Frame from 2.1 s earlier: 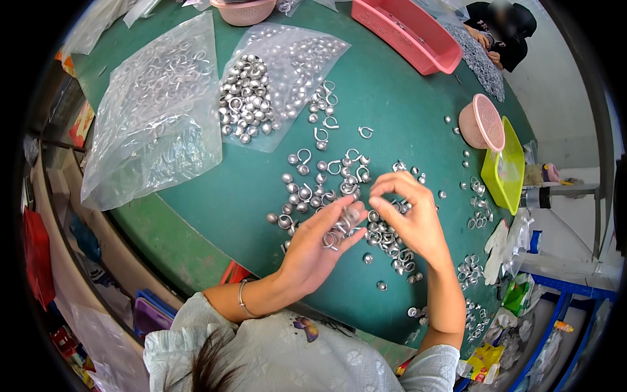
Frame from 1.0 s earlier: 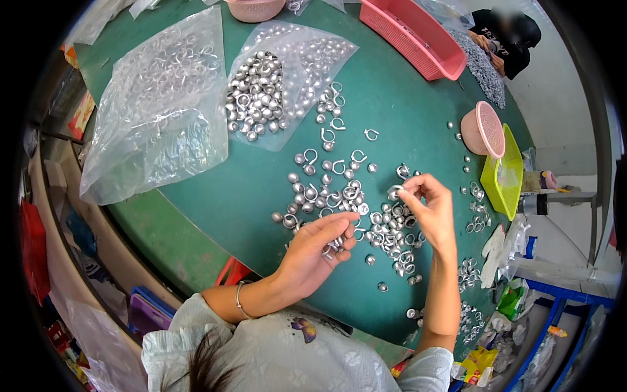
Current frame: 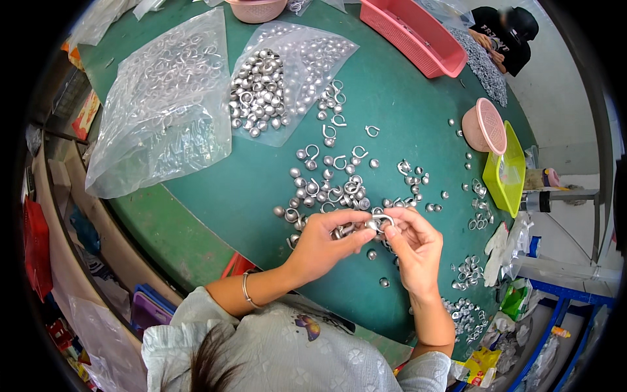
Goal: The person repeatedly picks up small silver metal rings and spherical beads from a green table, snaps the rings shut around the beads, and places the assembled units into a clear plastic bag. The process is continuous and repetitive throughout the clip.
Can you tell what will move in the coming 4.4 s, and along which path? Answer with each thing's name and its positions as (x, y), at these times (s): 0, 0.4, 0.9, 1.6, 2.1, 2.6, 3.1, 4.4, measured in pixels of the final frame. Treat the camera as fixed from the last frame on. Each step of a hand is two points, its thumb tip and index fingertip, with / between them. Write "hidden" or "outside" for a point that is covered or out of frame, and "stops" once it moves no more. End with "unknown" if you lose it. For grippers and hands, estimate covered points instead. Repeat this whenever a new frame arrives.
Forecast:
bunch of silver rings: (343, 231) (340, 236) (339, 240) (336, 237) (333, 261) (339, 254) (347, 272) (345, 344)
silver ring with bead: (378, 223) (378, 229) (375, 233) (371, 231) (365, 253) (367, 249) (372, 267) (376, 361)
left hand: (369, 235)/(372, 223) (366, 233)/(375, 235) (368, 242)/(371, 226) (365, 242)/(365, 229) (365, 262)/(366, 243) (364, 256)/(364, 249) (374, 278)/(372, 264) (362, 374)/(367, 358)
right hand: (385, 230)/(385, 210) (382, 239)/(382, 220) (383, 240)/(387, 219) (378, 236)/(375, 222) (374, 246)/(384, 256) (372, 244)/(382, 262) (380, 257)/(390, 274) (382, 356)/(392, 352)

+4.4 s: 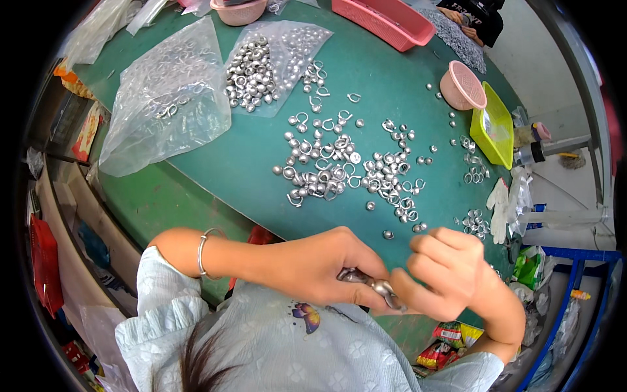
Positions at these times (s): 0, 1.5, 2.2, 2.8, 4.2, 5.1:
bunch of silver rings: (351, 275) (360, 285) (356, 277) (353, 271) (302, 232) (303, 233)
silver ring with bead: (387, 292) (402, 297) (394, 275) (383, 248) (336, 171) hidden
left hand: (374, 307)/(377, 293) (389, 306)/(388, 291) (387, 286)/(391, 265) (375, 246)/(364, 265) (300, 202)/(328, 211) (310, 212)/(324, 206)
right hand: (393, 287)/(401, 274) (387, 299)/(411, 282) (396, 274)/(403, 282) (381, 246)/(390, 255) (342, 184)/(339, 175) (351, 199)/(354, 195)

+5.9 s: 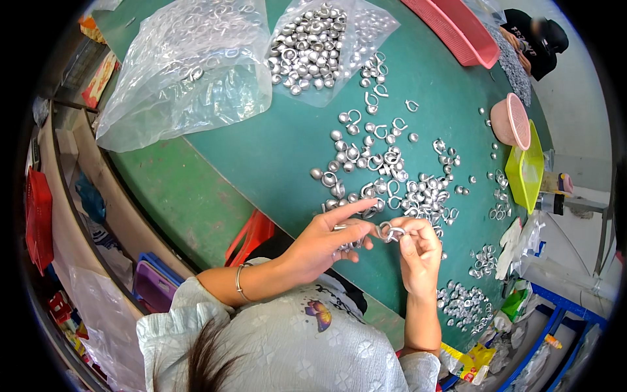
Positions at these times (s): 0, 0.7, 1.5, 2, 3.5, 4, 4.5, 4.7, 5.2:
bunch of silver rings: (349, 242) (336, 263) (338, 272) (332, 266) (315, 270) (316, 259) (350, 236) (360, 234) (366, 236)
silver ring with bead: hidden hidden hidden hidden hidden (377, 211) (381, 226) (390, 227) (398, 230)
left hand: (363, 222)/(376, 210) (349, 251)/(365, 241) (352, 256)/(362, 258) (345, 250)/(356, 250) (324, 248)/(335, 246) (326, 242)/(339, 234) (370, 224)/(381, 220) (381, 221)/(389, 219) (388, 230)/(396, 222)
right hand: (400, 239)/(400, 232) (384, 221)/(390, 216) (354, 219)/(363, 197) (382, 218)/(398, 205) (336, 220)/(343, 205) (384, 214)/(382, 218) (391, 226)/(379, 228) (398, 230)/(388, 231) (398, 241)/(399, 241)

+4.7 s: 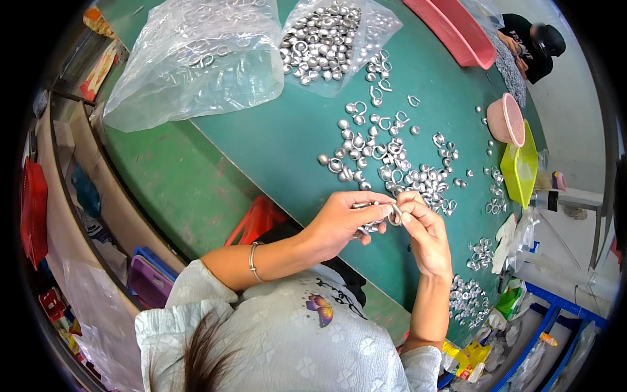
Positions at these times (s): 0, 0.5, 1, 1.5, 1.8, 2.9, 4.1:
bunch of silver rings: (365, 220) (372, 221) (369, 216) (332, 233) (330, 234) (195, 44) hidden
left hand: (387, 208)/(393, 206) (394, 216)/(401, 209) (385, 196)/(389, 187) (349, 226)/(357, 220) (342, 214)/(353, 215) (190, 34)/(190, 19) (359, 111)/(364, 105)
right hand: (402, 216)/(393, 218) (404, 226)/(404, 226) (412, 209)/(411, 210) (360, 193)/(365, 169) (364, 187)/(376, 170) (332, 166)/(337, 148) (428, 112)/(425, 102)

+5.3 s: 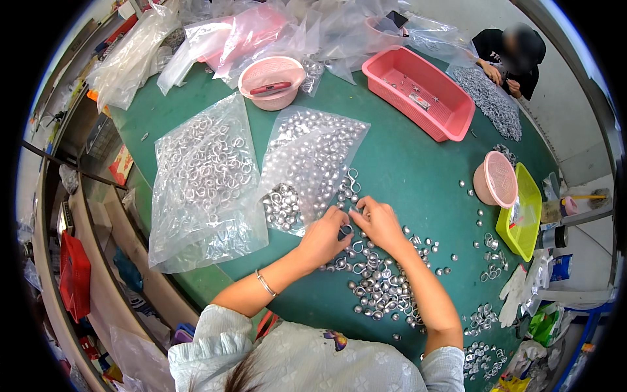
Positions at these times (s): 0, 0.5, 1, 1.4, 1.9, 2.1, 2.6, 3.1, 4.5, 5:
handful of silver rings: hidden (365, 216) (373, 179) (362, 177) (402, 186) (397, 190) (386, 198) (385, 237) (405, 336) (418, 320)
silver ring with bead: hidden hidden hidden hidden hidden hidden (344, 209) (362, 229) (396, 326) (371, 297)
left hand: (348, 233)/(348, 220) (376, 251)/(384, 237) (331, 200)/(339, 184) (323, 188)/(331, 175) (340, 191)/(345, 186) (341, 191)/(346, 187) (343, 208)/(348, 203) (360, 229)/(363, 225) (392, 322)/(396, 318) (365, 291)/(373, 289)
right hand: (353, 212)/(361, 209) (377, 209)/(363, 207) (356, 180)/(363, 170) (352, 183)/(359, 173) (404, 180)/(399, 167) (377, 187)/(374, 180) (370, 200)/(371, 199) (368, 239)/(367, 226) (395, 334)/(401, 326) (411, 319)/(419, 315)

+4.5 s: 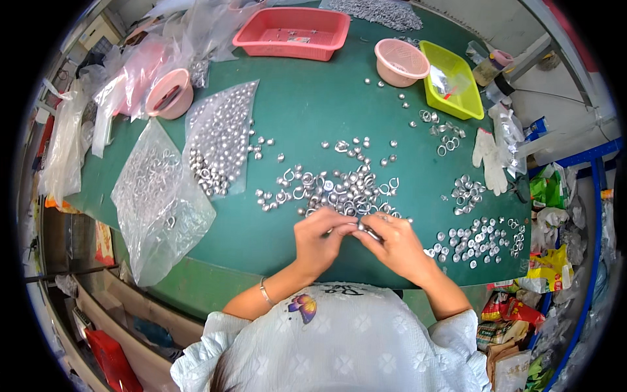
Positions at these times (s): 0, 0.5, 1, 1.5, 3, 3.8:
handful of silver rings: (371, 232) (390, 218) (351, 255) (343, 261) (306, 256) hidden
silver ring with bead: (357, 226) (323, 214) hidden hidden hidden hidden
left hand: (350, 225)/(351, 219) (312, 210)/(321, 206) (347, 236)/(364, 241) (341, 240)/(356, 241) (296, 229)/(308, 234) (214, 230)/(208, 221)
right hand: (359, 235)/(362, 224) (380, 220)/(388, 213) (345, 270)/(343, 259) (369, 208)/(370, 205) (386, 225)/(382, 224) (409, 201)/(407, 195)

